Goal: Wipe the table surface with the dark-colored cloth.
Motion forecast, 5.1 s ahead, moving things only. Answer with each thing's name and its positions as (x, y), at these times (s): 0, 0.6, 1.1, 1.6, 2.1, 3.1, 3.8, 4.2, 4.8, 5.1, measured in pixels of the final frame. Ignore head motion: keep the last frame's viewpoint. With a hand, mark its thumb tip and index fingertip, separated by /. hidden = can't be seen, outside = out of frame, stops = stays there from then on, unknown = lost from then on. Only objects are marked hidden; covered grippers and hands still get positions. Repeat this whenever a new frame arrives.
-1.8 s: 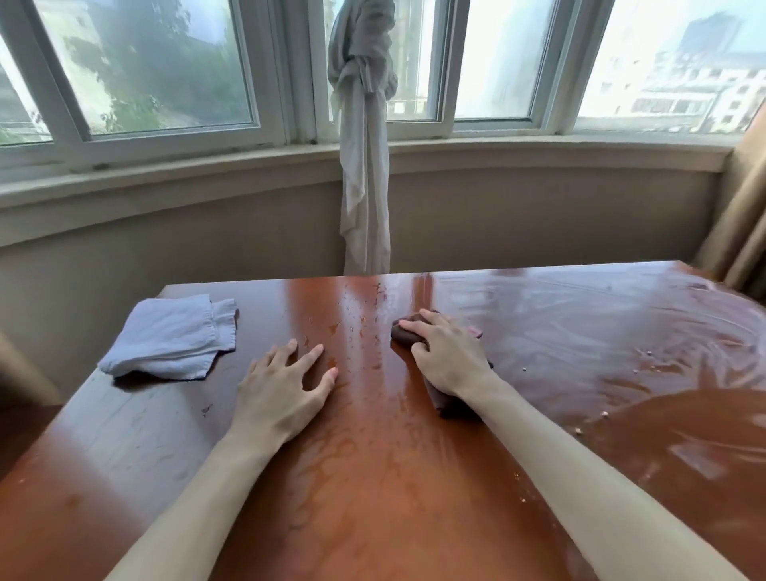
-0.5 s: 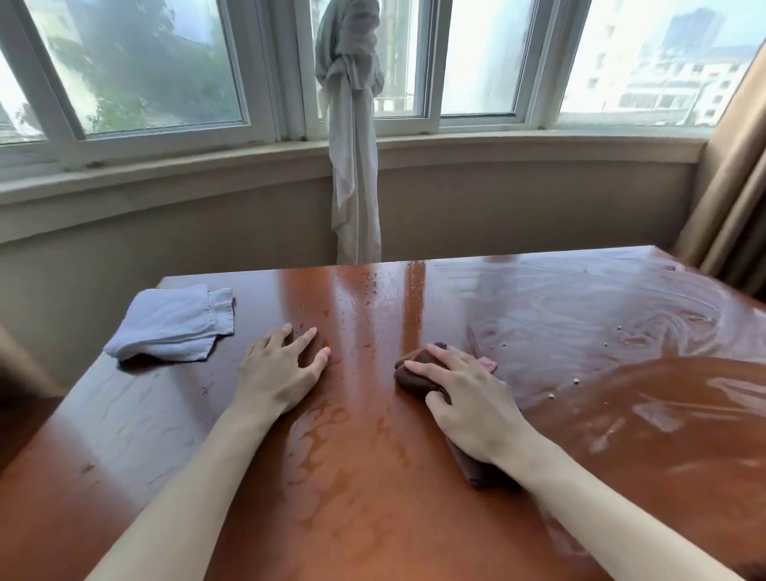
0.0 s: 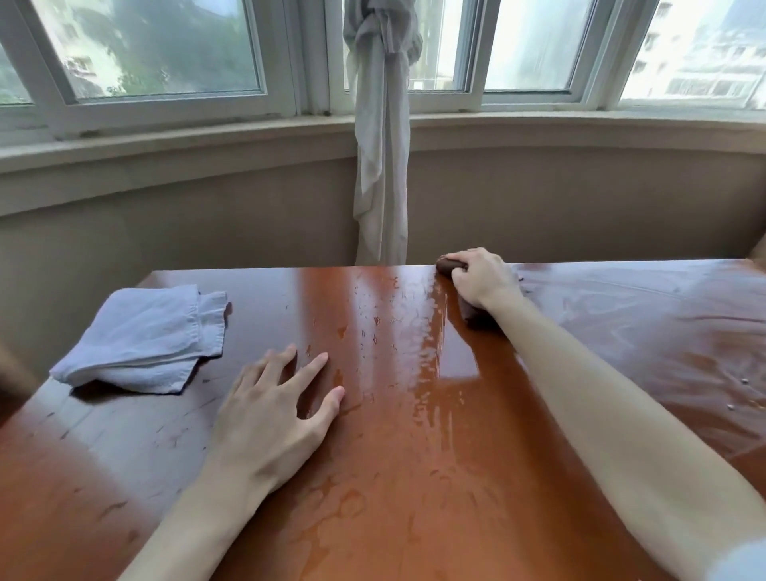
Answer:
dark brown cloth: (469, 290) outside outside (585, 577) outside outside outside (528, 353) (540, 379) (586, 494)
left hand: (338, 389)/(322, 347) (410, 517)/(385, 441) outside outside outside outside outside/(385, 551) (448, 400)/(422, 353) (440, 379)/(410, 339) (440, 380)/(412, 340)
right hand: (459, 274)/(444, 260) outside/(489, 550) outside/(526, 539) (547, 537)/(522, 459) outside/(442, 540) outside/(538, 514) (578, 544)/(549, 464) (512, 328)/(492, 305) (519, 352)/(500, 322) (553, 448)/(526, 396)

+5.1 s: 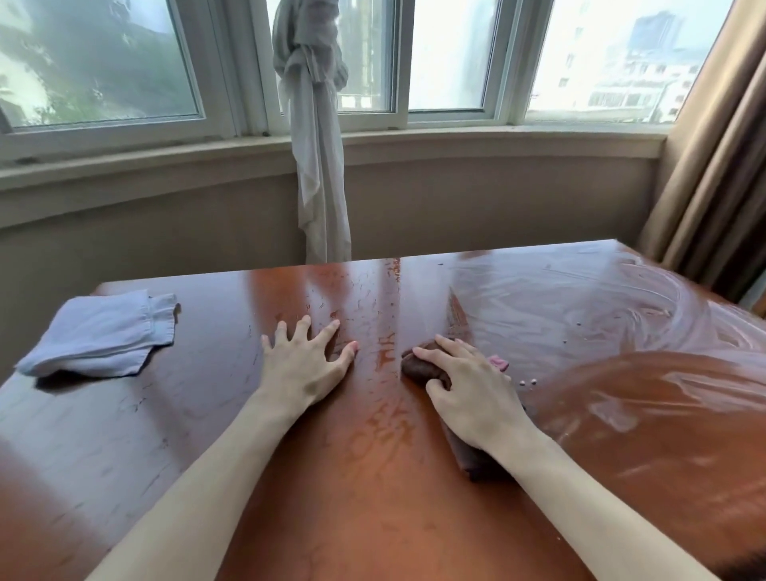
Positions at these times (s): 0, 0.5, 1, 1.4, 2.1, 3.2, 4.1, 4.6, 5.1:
dark brown cloth: (455, 407) (420, 274) (409, 395) (393, 303) (346, 295) (394, 281) (298, 342) (257, 313) outside
left hand: (353, 343)/(335, 318) (352, 343)/(336, 312) (351, 343)/(335, 317) (350, 343)/(337, 316) (301, 342)/(280, 315) (300, 343)/(282, 314) (197, 403)/(199, 375) (198, 401)/(195, 371) outside
right hand: (432, 379)/(415, 346) (409, 260)/(403, 250) (380, 377)/(358, 345) (377, 285)/(365, 273) (325, 281)/(319, 269) (381, 265)/(370, 254) (278, 323)/(261, 305) (235, 303)/(212, 291) outside

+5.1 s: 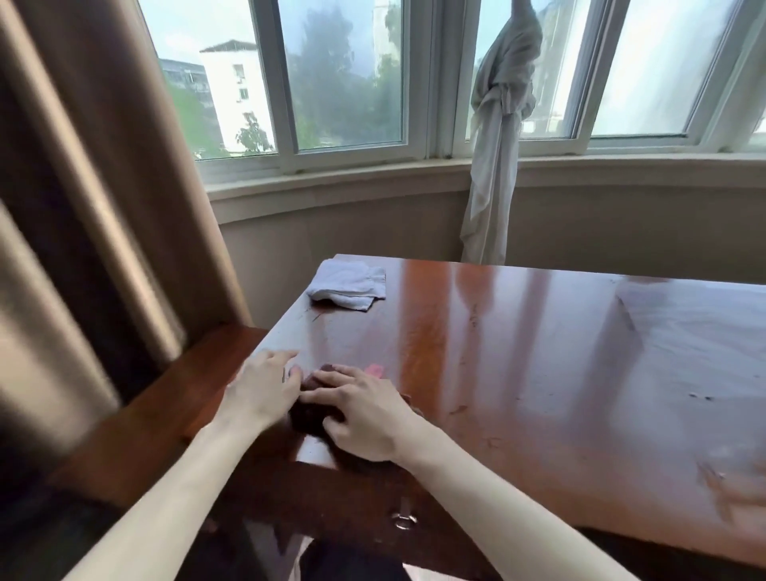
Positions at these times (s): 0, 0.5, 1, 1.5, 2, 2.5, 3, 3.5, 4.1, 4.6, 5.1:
dark brown cloth: (342, 413) (301, 345) (269, 403) (487, 434) (610, 477) (592, 388) (610, 289) (615, 361) (612, 288) (625, 369) (620, 317)
left hand: (294, 367)/(297, 352) (248, 364)/(247, 350) (216, 366)/(223, 355) (386, 405)/(387, 377) (494, 413)/(487, 378) (532, 369)/(526, 341) (537, 322)/(526, 299) stops
right hand: (330, 417)/(298, 394) (293, 330)/(267, 320) (244, 388)/(221, 366) (467, 411)/(448, 379) (589, 449)/(550, 409) (574, 361)/(558, 335) (603, 276)/(591, 265) (594, 341)/(580, 314) (603, 275)/(590, 264) (604, 346)/(590, 322) (608, 300)/(594, 286)

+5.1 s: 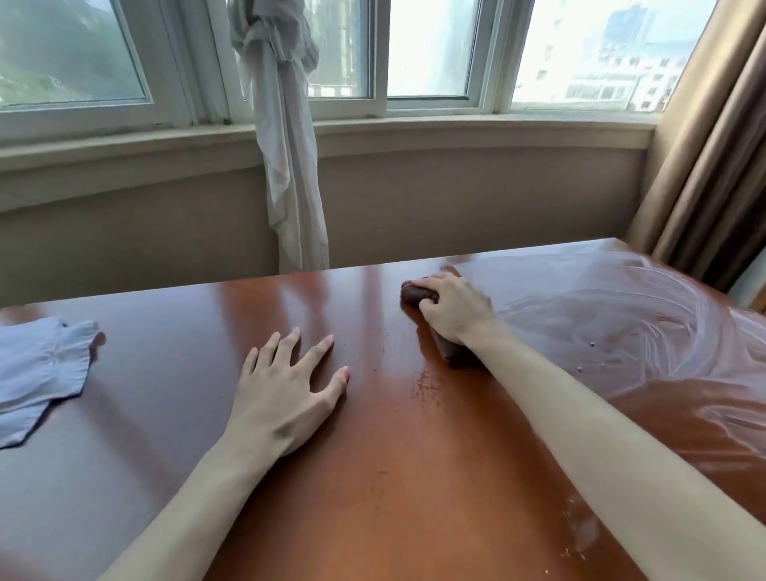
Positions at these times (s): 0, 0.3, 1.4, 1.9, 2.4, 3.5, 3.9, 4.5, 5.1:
dark brown cloth: (443, 320) (435, 284) (438, 276) (488, 454) (441, 302) (453, 337) (443, 315) (473, 387) (478, 403)
left hand: (343, 369)/(330, 332) (343, 367)/(329, 329) (342, 366)/(328, 328) (375, 369)/(355, 335) (379, 400)/(355, 351) (378, 403)/(356, 356) (377, 398)/(356, 351) (415, 429)/(394, 376) (417, 431)/(393, 381)
right hand: (427, 302)/(410, 284) (422, 270)/(408, 258) (431, 260)/(421, 254) (459, 426)/(430, 387) (430, 283)/(413, 271) (436, 319)/(418, 299) (427, 303)/(418, 279) (448, 364)/(434, 325) (456, 382)/(431, 347)

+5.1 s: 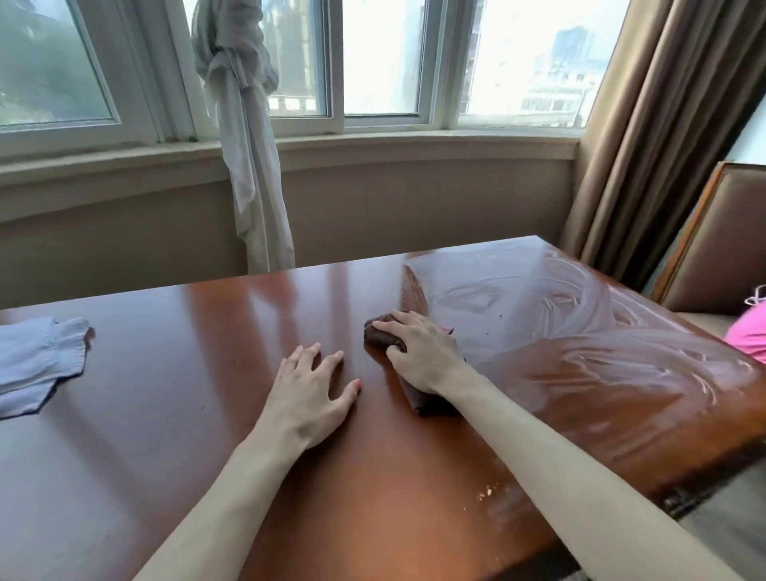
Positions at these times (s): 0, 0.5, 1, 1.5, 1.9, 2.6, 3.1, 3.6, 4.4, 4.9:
dark brown cloth: (410, 363) (439, 426) (429, 468) (363, 511) (244, 521) (247, 475) (435, 442) (458, 484) (507, 479) (494, 425)
left hand: (360, 382)/(344, 349) (396, 518)/(369, 444) (376, 506)/(359, 438) (287, 521)/(279, 459) outside/(145, 549) outside (283, 532)/(268, 467) (362, 498)/(347, 437) (404, 508)/(378, 440) (404, 507)/(378, 439)
right hand: (393, 347)/(374, 323) (412, 402)/(390, 369) (400, 446)/(381, 405) (336, 488)/(311, 441) (199, 513)/(183, 466) (209, 453)/(214, 419) (410, 419)/(399, 384) (430, 465)/(401, 418) (483, 456)/(454, 411) (469, 401)/(455, 369)

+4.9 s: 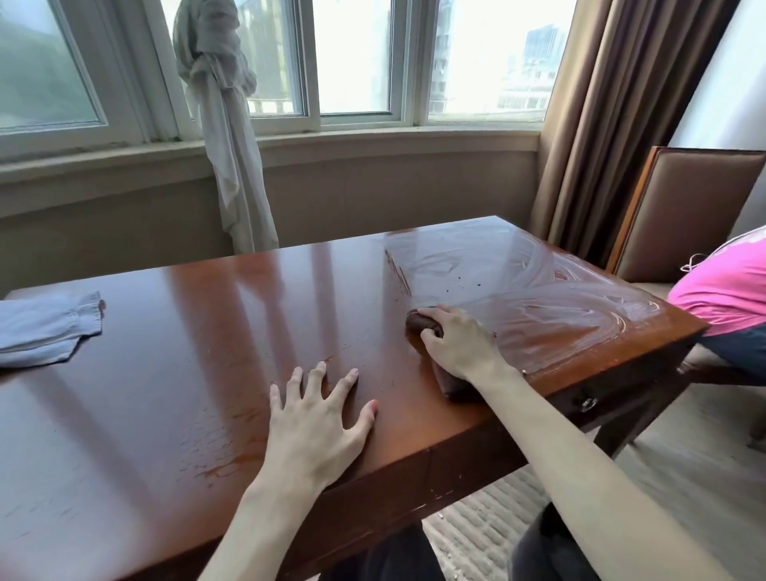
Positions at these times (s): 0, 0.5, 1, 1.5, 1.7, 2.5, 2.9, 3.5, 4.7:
dark brown cloth: (446, 352) (441, 353) (438, 360) (398, 277) (395, 270) (389, 267) (382, 252) (396, 280) (405, 272)
left hand: (373, 401)/(353, 362) (370, 402)/(353, 363) (372, 402)/(354, 365) (363, 303)/(348, 282) (362, 303)/(345, 283) (356, 290)/(342, 277) (352, 287)/(338, 268) stops
right hand: (425, 333)/(416, 312) (418, 329)/(413, 305) (410, 346)/(403, 318) (386, 263)/(380, 252) (384, 258)/(377, 247) (379, 254)/(372, 244) (374, 240)/(367, 230) (383, 268)/(375, 254) (393, 259)/(386, 247)

